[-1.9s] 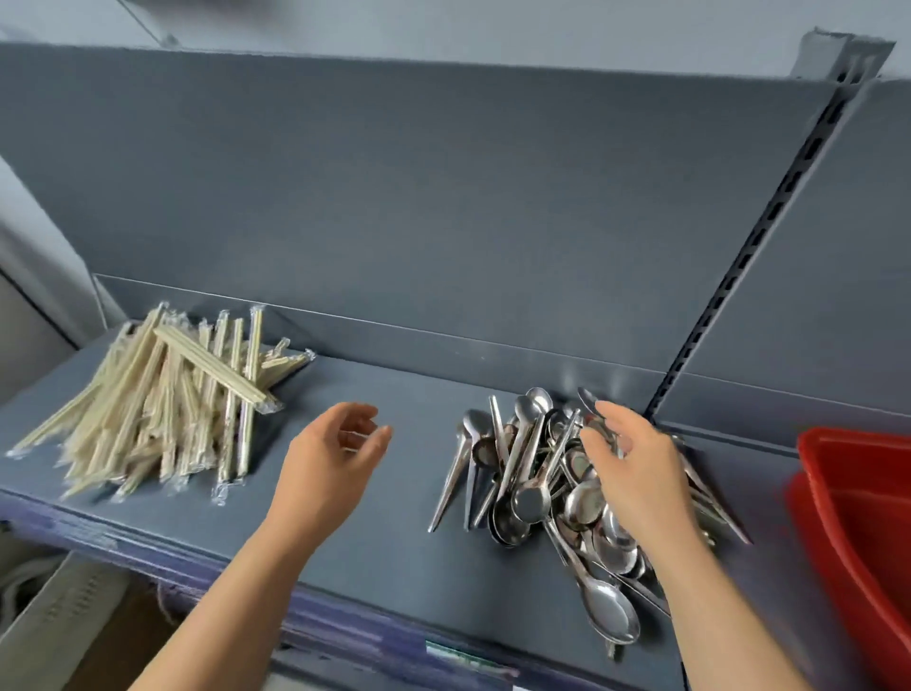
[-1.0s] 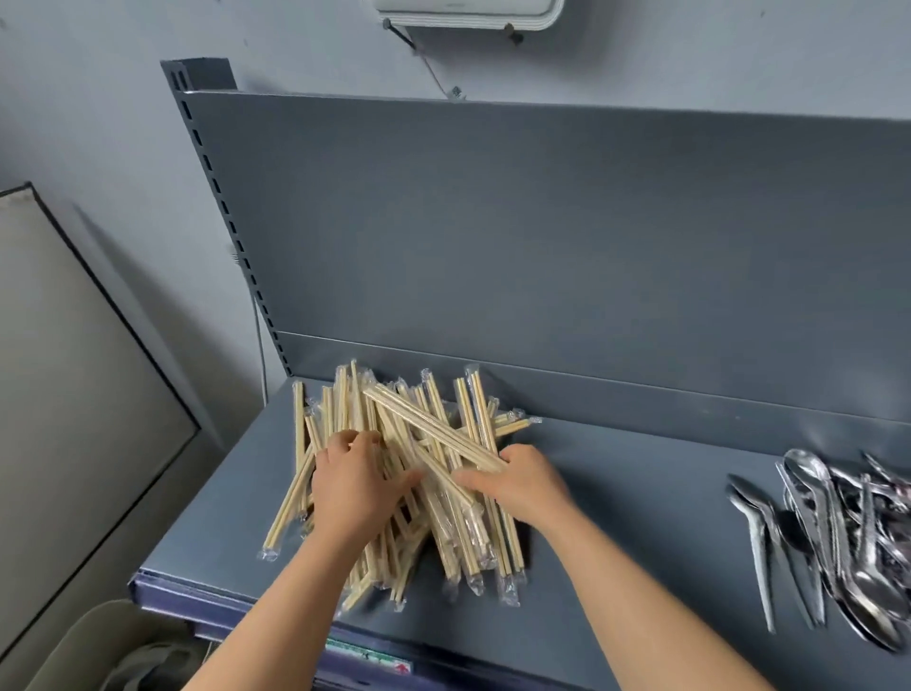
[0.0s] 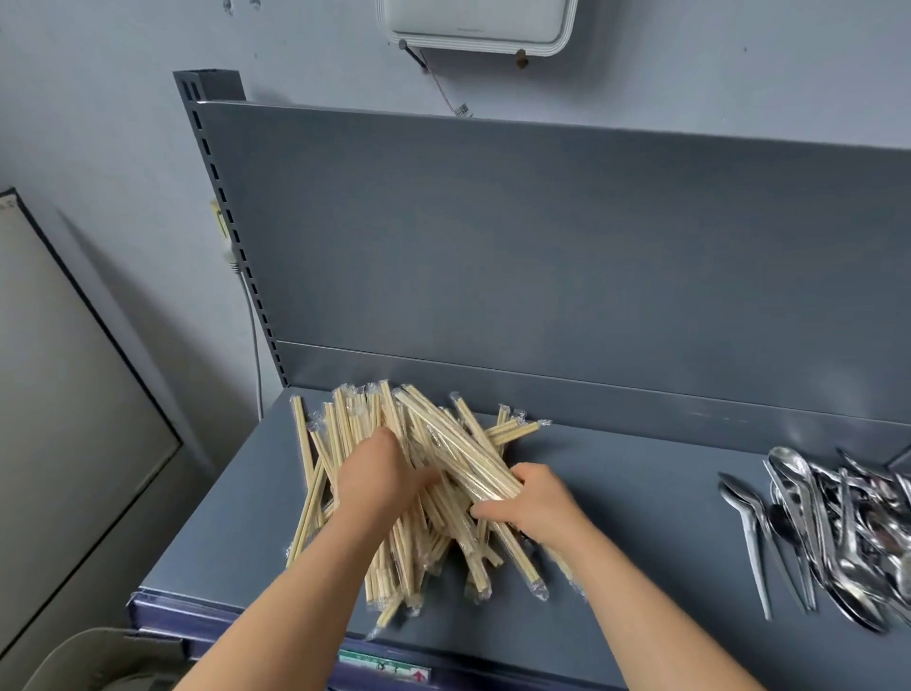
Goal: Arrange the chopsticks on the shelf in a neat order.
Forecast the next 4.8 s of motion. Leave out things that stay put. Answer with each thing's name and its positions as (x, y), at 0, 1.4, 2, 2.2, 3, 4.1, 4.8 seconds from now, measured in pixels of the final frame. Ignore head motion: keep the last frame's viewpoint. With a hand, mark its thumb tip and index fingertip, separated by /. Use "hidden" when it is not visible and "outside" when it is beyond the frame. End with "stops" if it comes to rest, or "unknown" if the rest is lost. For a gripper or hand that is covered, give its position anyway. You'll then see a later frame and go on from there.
bunch of wrapped chopsticks: (477, 467) (539, 427) (585, 392) (619, 406) (648, 440) (624, 526) (619, 532)
left hand: (438, 462)/(394, 458) (551, 401)/(529, 407) (599, 380)/(604, 396) (637, 391)/(623, 404) (650, 483)/(644, 473) (654, 523)/(600, 512) (601, 487)/(575, 487)
right hand: (470, 512)/(491, 496) (539, 488)/(549, 490) (589, 472)/(592, 460) (627, 397)/(621, 377) (649, 344)/(637, 320) (590, 435)/(603, 426) (609, 488)/(611, 464)

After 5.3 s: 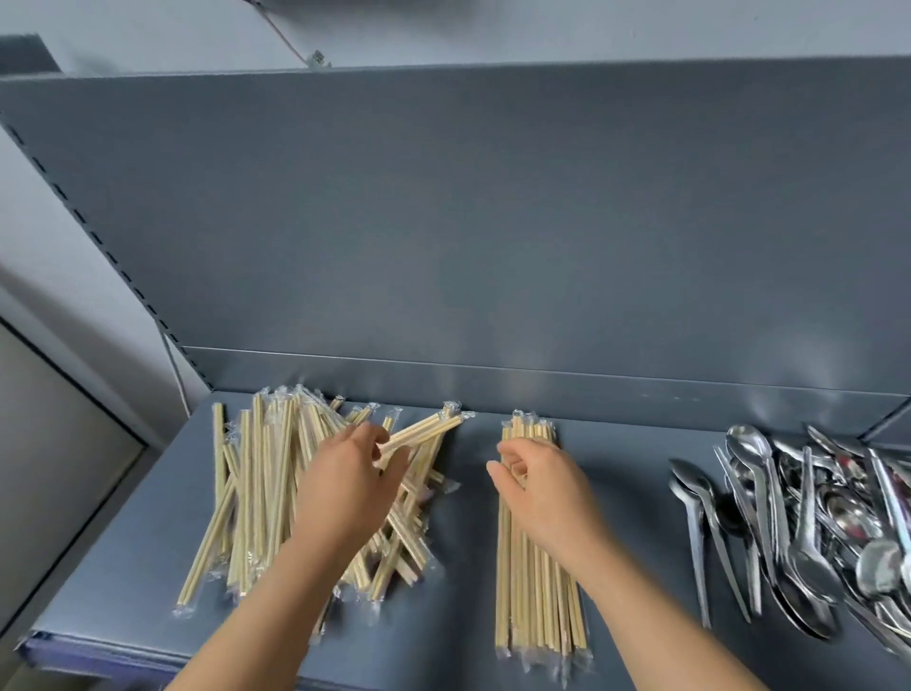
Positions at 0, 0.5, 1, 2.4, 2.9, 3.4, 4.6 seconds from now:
bunch of wrapped chopsticks: hidden (277, 499) (256, 503) (267, 476) (303, 462) (340, 463) (500, 411)
bunch of wrapped chopsticks: hidden (379, 458) (389, 441) (395, 453) (414, 452) (424, 453) hidden
left hand: (408, 442)/(385, 432) (280, 470)/(252, 464) (305, 457)/(255, 472) (320, 430)/(289, 450) (363, 412)/(339, 435) (377, 409)/(376, 433) (533, 425)/(517, 427)
right hand: (492, 458)/(495, 438) (406, 441)/(401, 432) (435, 459)/(437, 458) (382, 468)/(386, 480) (395, 484)/(399, 495) (413, 479)/(405, 478) (502, 333)/(519, 267)

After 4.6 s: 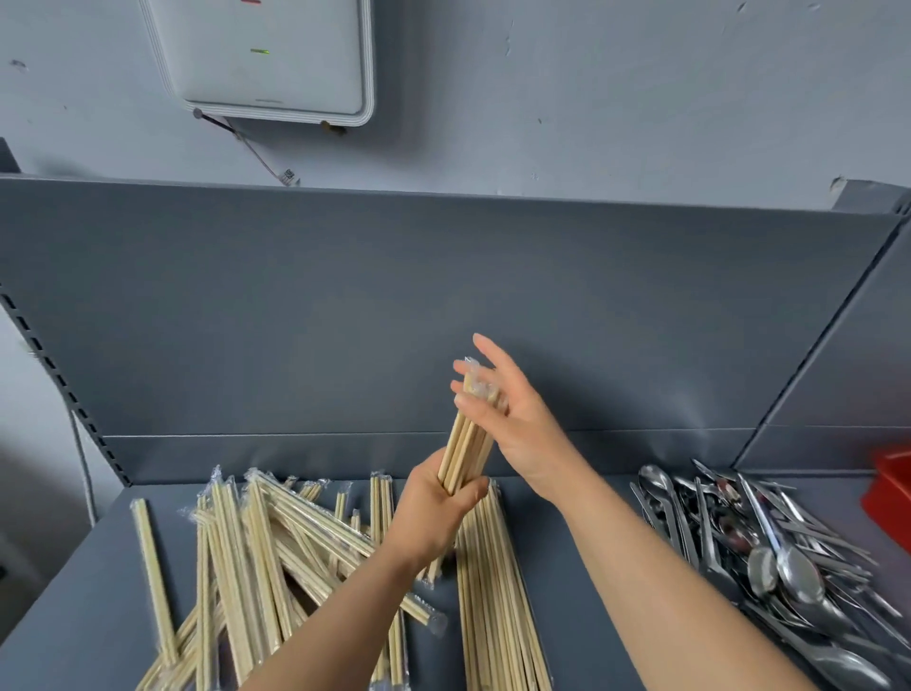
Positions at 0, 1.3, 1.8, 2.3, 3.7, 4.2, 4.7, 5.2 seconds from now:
bunch of wrapped chopsticks: (458, 467) (434, 578) (452, 587) (443, 591) hidden hidden hidden hidden
bunch of wrapped chopsticks: hidden hidden hidden hidden (345, 577) (386, 563) (311, 494) (341, 463)
left hand: (485, 480)/(472, 482) (430, 548)/(427, 542) (433, 543)/(436, 565) (368, 501)/(353, 494) (276, 563)/(227, 501) (274, 552)/(230, 497) (311, 441)/(331, 467) (357, 446)/(365, 448)
right hand: (457, 397)/(467, 342) (487, 552)/(504, 517) (487, 552)/(502, 517) (443, 519)/(457, 498) (311, 569)/(346, 562) (347, 562)/(413, 525) (292, 525)/(301, 530) (298, 539)/(324, 524)

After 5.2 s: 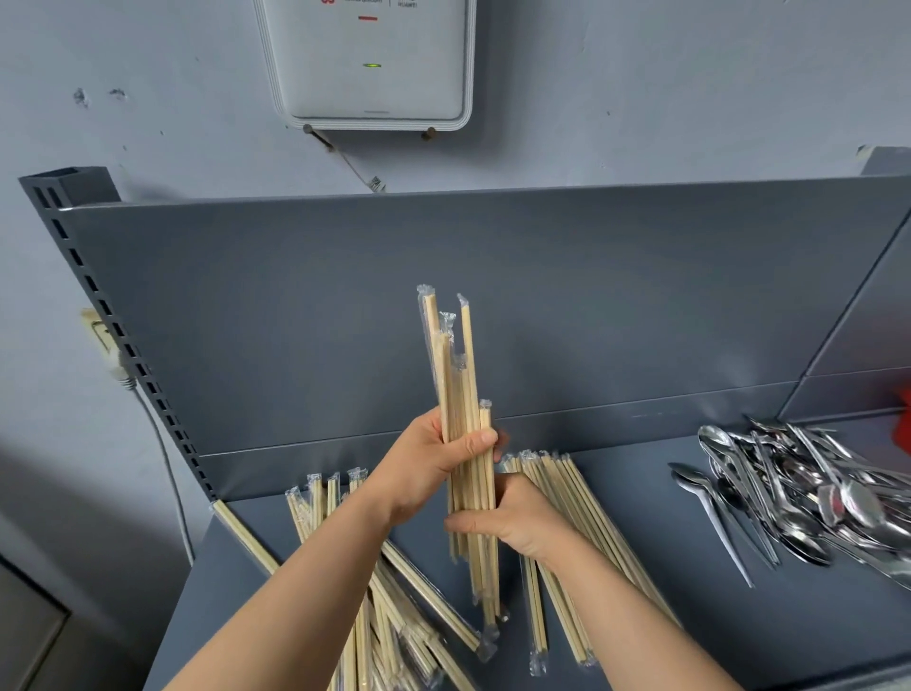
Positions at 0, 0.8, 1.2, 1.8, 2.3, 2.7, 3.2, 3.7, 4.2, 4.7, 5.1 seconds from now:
bunch of wrapped chopsticks: (467, 449) (494, 485) (490, 484) (505, 560) (503, 572) (503, 572) hidden hidden hidden hidden hidden
bunch of wrapped chopsticks: hidden hidden hidden hidden hidden hidden (327, 597) (289, 619) (332, 511) (381, 427) (433, 440)
left hand: (495, 429)/(498, 431) (525, 489)/(516, 482) (509, 452)/(507, 461) (506, 516)/(490, 500) (504, 522)/(475, 510) (448, 505)/(426, 492) (343, 552)/(268, 555) (299, 569)/(287, 583) (372, 482)/(348, 496) (404, 390)/(392, 403) (473, 436)/(453, 430)
right hand: (443, 523)/(450, 509) (475, 374)/(451, 385) (539, 378)/(526, 364) (567, 530)/(582, 509) (550, 530)/(568, 510) (511, 500)/(531, 463) (361, 571)/(409, 560) (386, 569)/(400, 577) (365, 525)/(370, 539) (404, 480)/(403, 464) (439, 346)/(442, 296)

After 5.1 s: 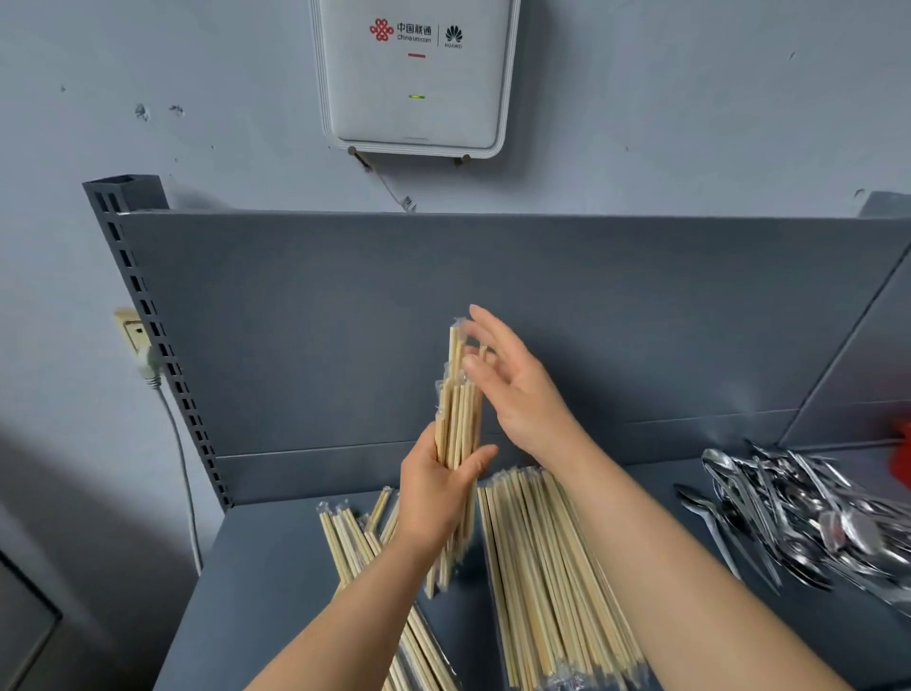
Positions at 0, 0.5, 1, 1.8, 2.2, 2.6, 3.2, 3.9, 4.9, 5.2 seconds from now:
bunch of wrapped chopsticks: (455, 449) (469, 491) (476, 576) (472, 587) (472, 587) hidden hidden hidden hidden hidden
bunch of wrapped chopsticks: (373, 577) (373, 577) (373, 577) (402, 613) (392, 624) (449, 603) hidden hidden hidden hidden
pile of wrapped chopsticks: (548, 577) (548, 577) (548, 577) (548, 577) (548, 577) (514, 585) (505, 597) (444, 565) (444, 586) (441, 577)
left hand: (492, 447)/(473, 440) (490, 473)/(482, 473) (493, 524)/(465, 517) (429, 556)/(352, 553) (397, 567)/(379, 557) (421, 545)/(414, 563) (456, 550)/(441, 580) (388, 538)/(381, 510) (374, 578)/(349, 528) (377, 557)/(367, 509)
right hand: (467, 358)/(470, 310) (496, 379)/(478, 367) (556, 529)/(589, 526) (474, 544)/(497, 494) (449, 593)/(452, 526) (534, 520)/(584, 509) (454, 616)/(532, 512) (469, 619)/(414, 504) (458, 579)/(471, 507) (448, 560)/(457, 496)

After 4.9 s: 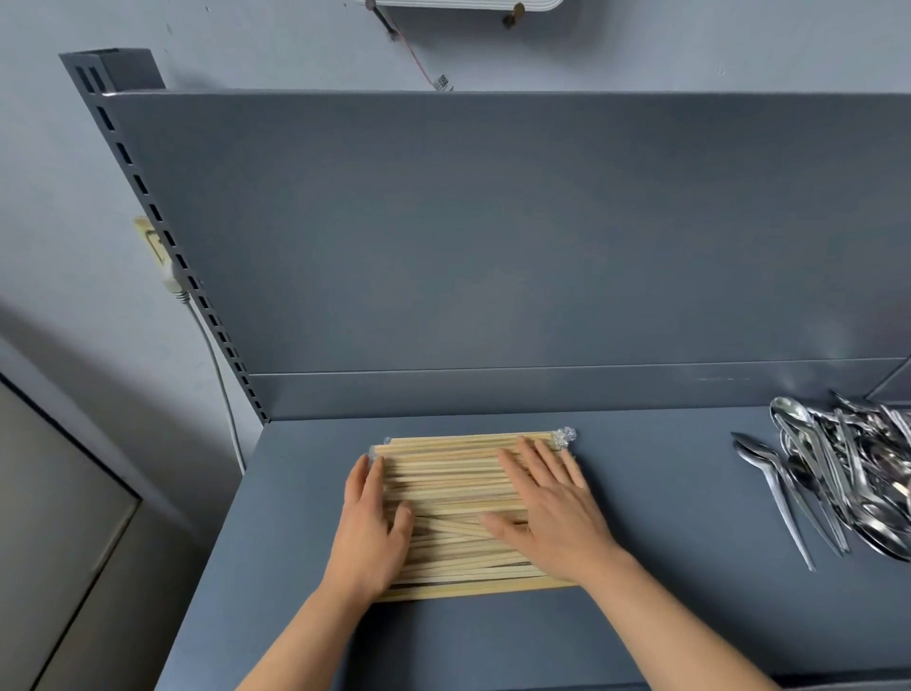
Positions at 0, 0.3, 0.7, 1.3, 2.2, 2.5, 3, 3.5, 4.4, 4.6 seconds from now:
pile of wrapped chopsticks: (470, 516) (467, 507) (464, 508) (470, 509) (476, 521) (475, 519) (474, 523) (472, 530) (464, 555) (463, 559)
left hand: (402, 501)/(378, 452) (404, 482)/(396, 435) (438, 493)/(419, 441) (452, 461)/(431, 419) (407, 459)/(392, 421) (427, 441)/(416, 411) (429, 440)/(412, 412) (449, 482)/(423, 434) (453, 558)/(446, 496) (452, 592)/(443, 515)
right hand: (484, 512)/(502, 441) (476, 492)/(488, 429) (483, 487)/(497, 430) (475, 466)/(500, 419) (527, 445)/(534, 414) (503, 433)/(508, 415) (494, 436)/(505, 420) (486, 481)/(510, 428) (485, 532)/(492, 475) (481, 570)/(488, 496)

